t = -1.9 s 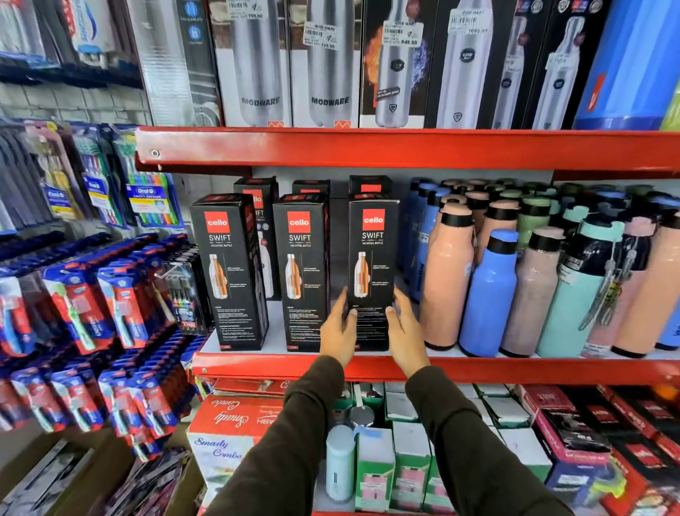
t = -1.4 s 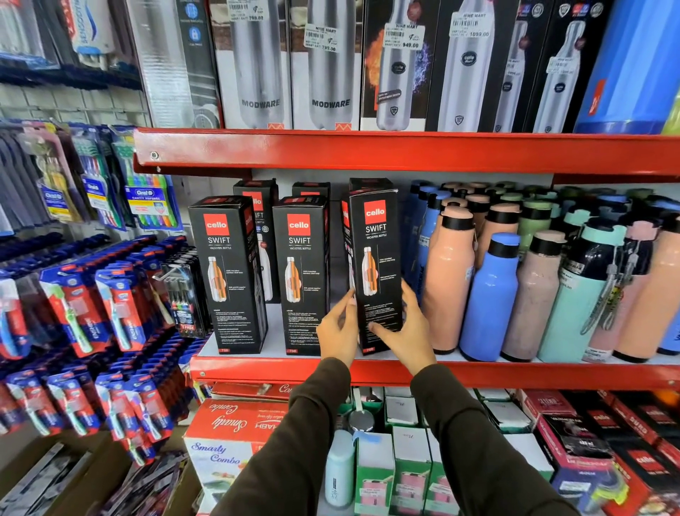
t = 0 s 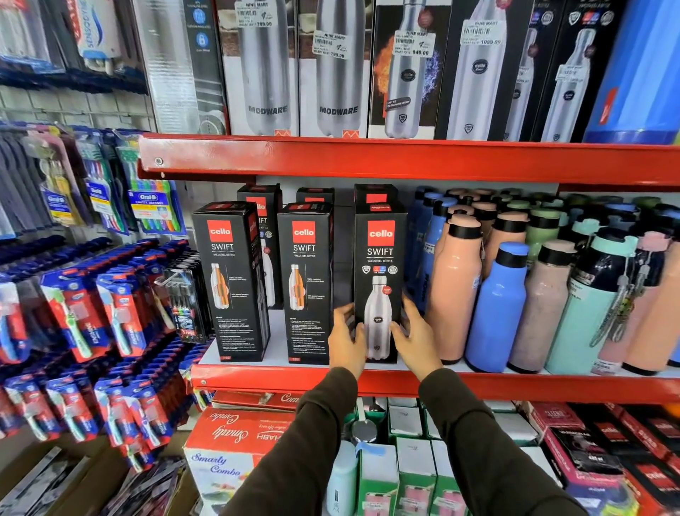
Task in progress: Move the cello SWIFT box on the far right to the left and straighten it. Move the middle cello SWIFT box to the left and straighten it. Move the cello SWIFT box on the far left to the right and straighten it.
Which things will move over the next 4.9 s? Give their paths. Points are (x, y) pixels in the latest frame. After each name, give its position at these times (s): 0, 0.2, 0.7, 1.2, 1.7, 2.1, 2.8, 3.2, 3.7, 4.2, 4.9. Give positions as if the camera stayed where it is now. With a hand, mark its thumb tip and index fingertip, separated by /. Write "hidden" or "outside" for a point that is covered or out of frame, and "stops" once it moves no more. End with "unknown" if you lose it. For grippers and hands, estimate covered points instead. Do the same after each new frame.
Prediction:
left hand: (361, 326)/(354, 308) (363, 326)/(355, 306) (361, 330)/(353, 306) (326, 326)/(330, 311) (290, 315)/(286, 302) (269, 305)/(286, 293) (282, 310)/(277, 296) (288, 316)/(280, 305) (289, 319)/(280, 304) (228, 318)/(215, 301) (213, 310)/(207, 298)
right hand: (394, 326)/(400, 295) (393, 327)/(402, 297) (393, 334)/(398, 305) (371, 329)/(372, 318) (317, 332)/(329, 303) (288, 329)/(328, 289) (297, 321)/(329, 279) (317, 328)/(326, 285) (317, 327)/(327, 296) (271, 330)/(273, 306) (207, 335)/(246, 291)

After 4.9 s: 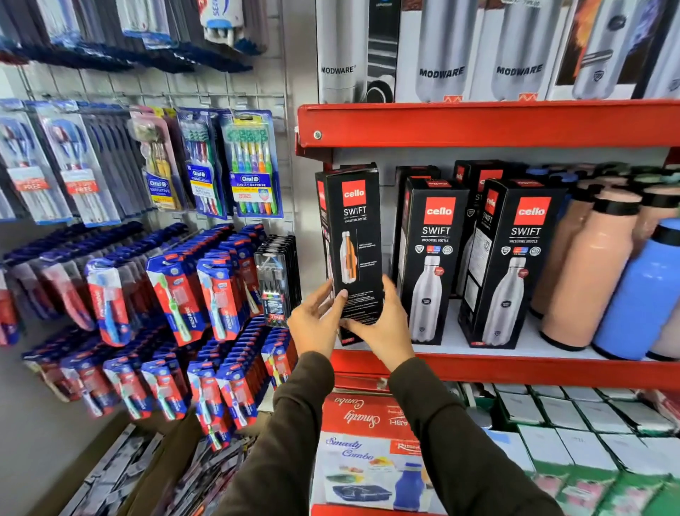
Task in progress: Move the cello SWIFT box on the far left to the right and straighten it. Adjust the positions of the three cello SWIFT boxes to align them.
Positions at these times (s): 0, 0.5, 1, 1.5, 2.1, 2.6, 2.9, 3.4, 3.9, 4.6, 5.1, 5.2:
left hand: (344, 295)/(331, 282) (326, 292)/(323, 274) (336, 297)/(329, 290) (342, 303)/(333, 291) (332, 307)/(329, 288) (332, 316)/(328, 297) (345, 315)/(328, 296) (414, 293)/(395, 279) (415, 296)/(408, 282) (429, 311)/(412, 290) (515, 292)/(487, 271) (505, 289)/(478, 275)
right hand: (340, 320)/(371, 275) (336, 310)/(371, 266) (361, 308)/(378, 271) (371, 314)/(377, 284) (380, 310)/(381, 290) (379, 319)/(382, 298) (409, 315)/(407, 296) (453, 296)/(455, 282) (466, 308)/(459, 288) (486, 313)/(477, 295) (549, 294)/(543, 279) (543, 293)/(535, 280)

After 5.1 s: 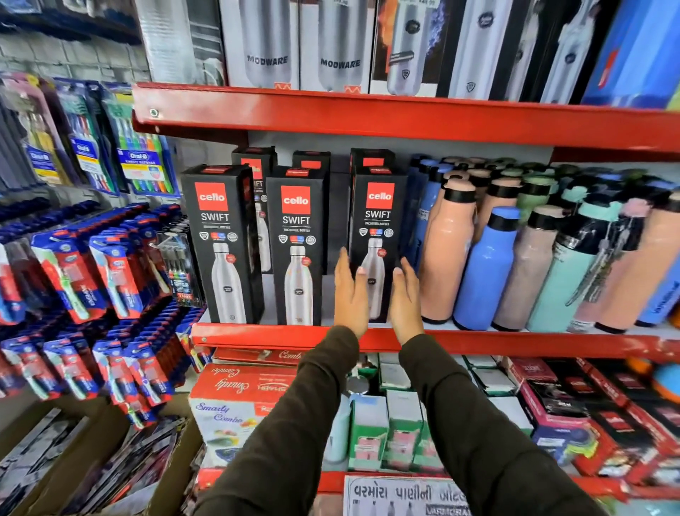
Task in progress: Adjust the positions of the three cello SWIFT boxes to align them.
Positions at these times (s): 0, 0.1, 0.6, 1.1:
left hand: (361, 268)/(346, 249) (358, 266)/(344, 254) (350, 277)/(348, 262) (356, 281)/(345, 265)

